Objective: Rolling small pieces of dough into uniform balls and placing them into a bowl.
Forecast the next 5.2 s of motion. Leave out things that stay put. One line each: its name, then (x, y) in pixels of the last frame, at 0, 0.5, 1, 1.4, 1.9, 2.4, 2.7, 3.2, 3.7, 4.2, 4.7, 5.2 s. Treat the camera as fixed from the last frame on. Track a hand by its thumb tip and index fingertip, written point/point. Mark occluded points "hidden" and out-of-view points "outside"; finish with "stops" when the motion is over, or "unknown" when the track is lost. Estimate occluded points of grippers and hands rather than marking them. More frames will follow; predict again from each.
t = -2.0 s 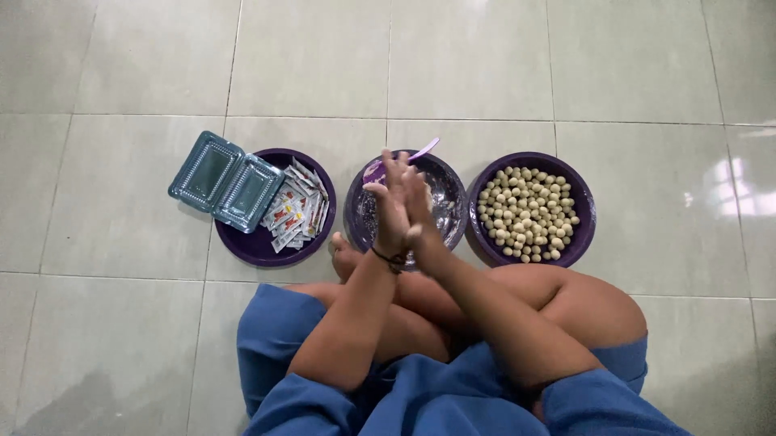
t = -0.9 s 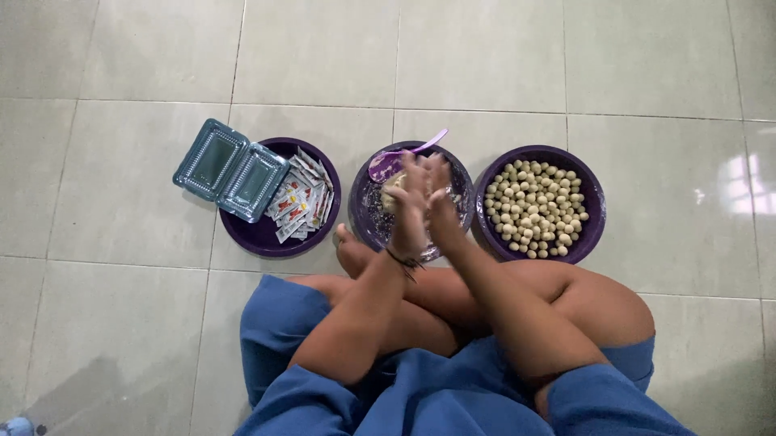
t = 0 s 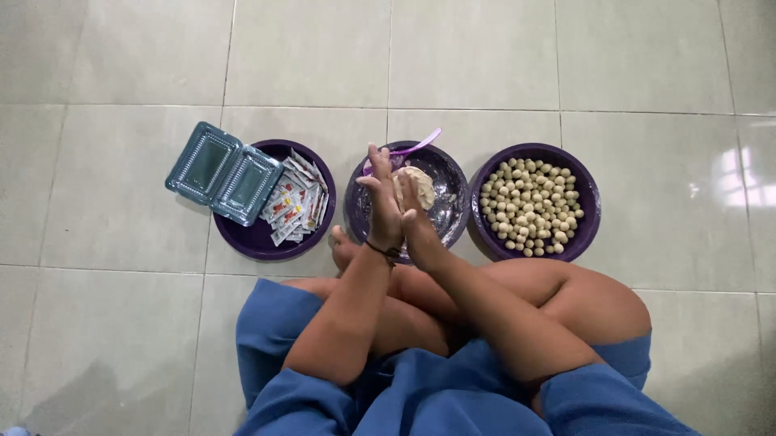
left hand: (360, 178)/(377, 145) (431, 209)/(406, 154) (397, 204)/(415, 164) (364, 185)/(381, 143) (378, 184)/(395, 145) (418, 212)/(413, 159) (408, 208)/(390, 151) (414, 201)/(409, 161) (404, 207)/(419, 162) (376, 201)/(397, 149) (373, 201)/(398, 152) (382, 207)/(415, 161)
right hand: (421, 199)/(419, 180) (424, 202)/(418, 176) (440, 201)/(426, 164) (427, 190)/(417, 149) (405, 212)/(389, 177) (430, 192)/(418, 152) (430, 217)/(413, 168) (456, 182)/(432, 140) (456, 178)/(446, 143) (440, 189)/(433, 156) (437, 199)/(425, 159) (450, 193)/(441, 148)

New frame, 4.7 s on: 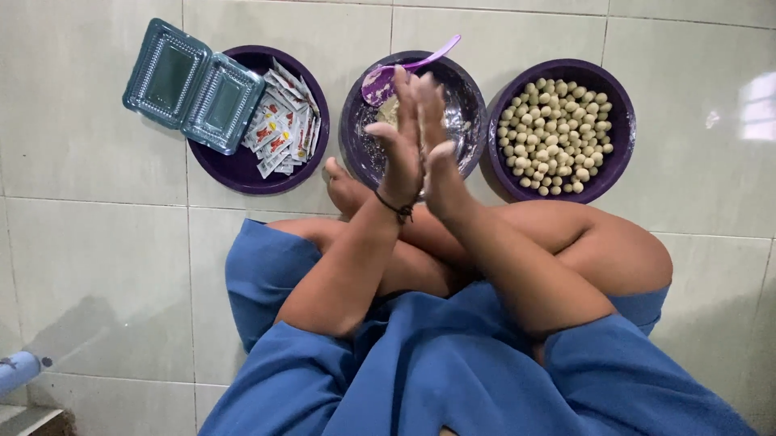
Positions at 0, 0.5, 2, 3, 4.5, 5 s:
left hand: (371, 135)/(403, 69) (382, 143)/(424, 81) (391, 142)/(410, 76) (380, 127)/(403, 61) (390, 128)/(416, 65) (371, 124)/(396, 69)
right hand: (453, 136)/(438, 80) (468, 128)/(460, 64) (463, 137)/(455, 74) (448, 118)/(441, 82) (439, 132)/(437, 84) (467, 129)/(455, 64)

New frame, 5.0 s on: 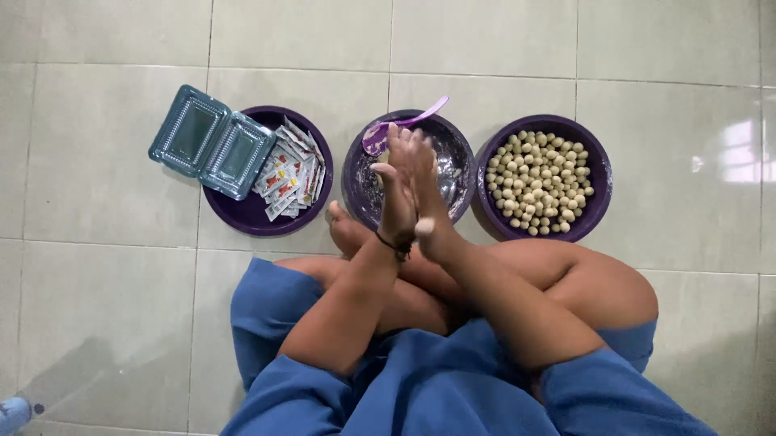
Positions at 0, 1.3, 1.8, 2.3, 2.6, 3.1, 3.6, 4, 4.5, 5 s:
small dough ball: hidden hidden (434, 199) (410, 184) (419, 194) (424, 189) (421, 172) hidden hidden hidden
left hand: (373, 171)/(394, 125) (405, 192)/(425, 140) (376, 168)/(439, 154) (343, 151)/(423, 128) (353, 150)/(435, 140) (345, 144)/(432, 129) (396, 145)/(425, 152) (447, 155)/(470, 164) (454, 158)/(463, 168) (401, 181)/(394, 179)
right hand: (457, 174)/(445, 121) (457, 169)/(440, 118) (479, 167)/(441, 118) (429, 187)/(433, 172) (424, 202)/(406, 182) (416, 199)/(419, 182) (427, 167)/(425, 166) (472, 155)/(471, 162) (514, 156)/(516, 154) (443, 173)/(442, 167)

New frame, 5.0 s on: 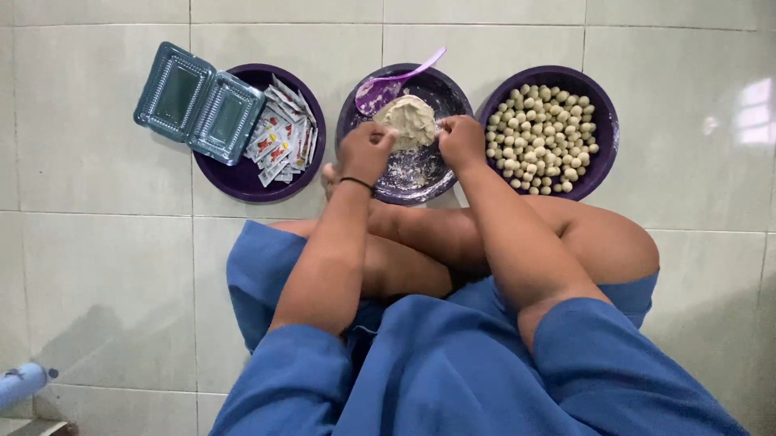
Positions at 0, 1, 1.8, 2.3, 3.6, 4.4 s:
small piece of dough: hidden hidden hidden hidden (436, 131) (416, 208)
left hand: (393, 137)/(387, 135) (413, 136)/(405, 124) (398, 128)/(396, 118) (398, 129)/(395, 122) (394, 159)/(396, 168) (413, 198)/(417, 199)
right hand: (438, 130)/(438, 124) (424, 135)/(424, 117) (410, 131)/(407, 111) (423, 120)/(418, 113) (437, 137)/(442, 121) (417, 208)/(414, 205)

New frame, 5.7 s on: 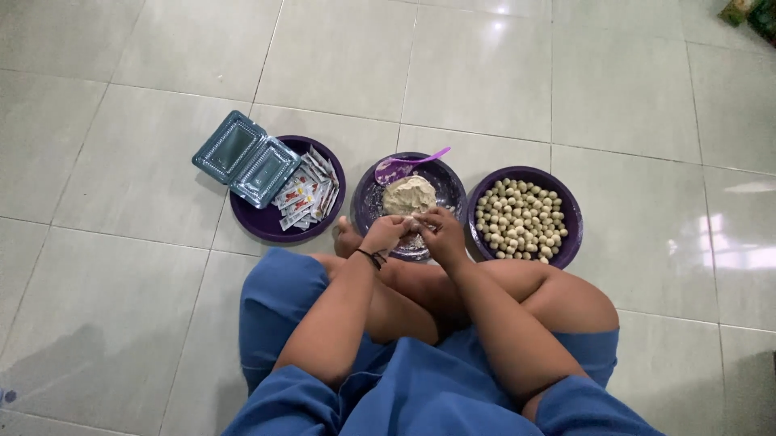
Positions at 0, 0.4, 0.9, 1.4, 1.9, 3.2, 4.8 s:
left hand: (410, 220)/(412, 223) (409, 216)/(414, 223) (408, 218)/(409, 219) (405, 214)/(407, 209) (406, 213)/(409, 212) (389, 190)/(415, 191) (377, 194)/(393, 171)
right hand: (416, 225)/(416, 213) (414, 223)/(412, 212) (408, 230)/(409, 214) (407, 229)/(409, 211) (410, 224)/(411, 210) (418, 217)/(421, 208) (405, 218)/(403, 181)

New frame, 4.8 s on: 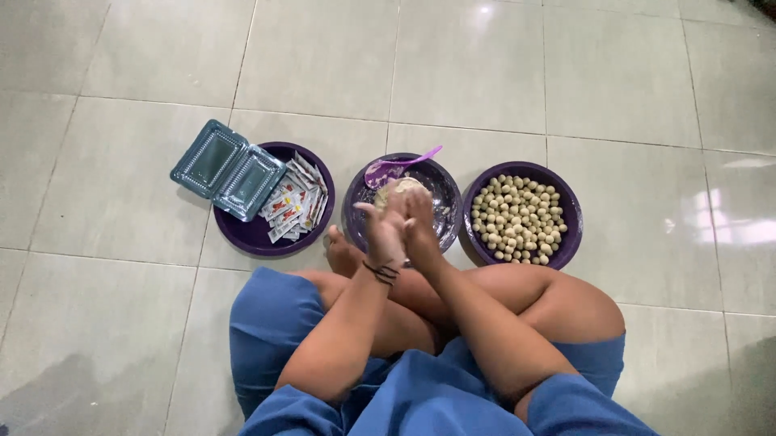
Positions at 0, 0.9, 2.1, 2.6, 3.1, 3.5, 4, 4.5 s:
left hand: (368, 205)/(384, 179) (376, 210)/(385, 182) (368, 211)/(397, 182) (403, 221)/(411, 195) (421, 222)/(415, 198) (423, 202)/(424, 181) (357, 205)/(389, 177) (358, 210)/(388, 180)
right hand: (398, 232)/(395, 191) (399, 232)/(407, 198) (395, 232)/(396, 197) (415, 219)/(408, 185) (421, 217)/(416, 184) (389, 243)/(385, 206) (399, 244)/(390, 204) (402, 239)/(392, 200)

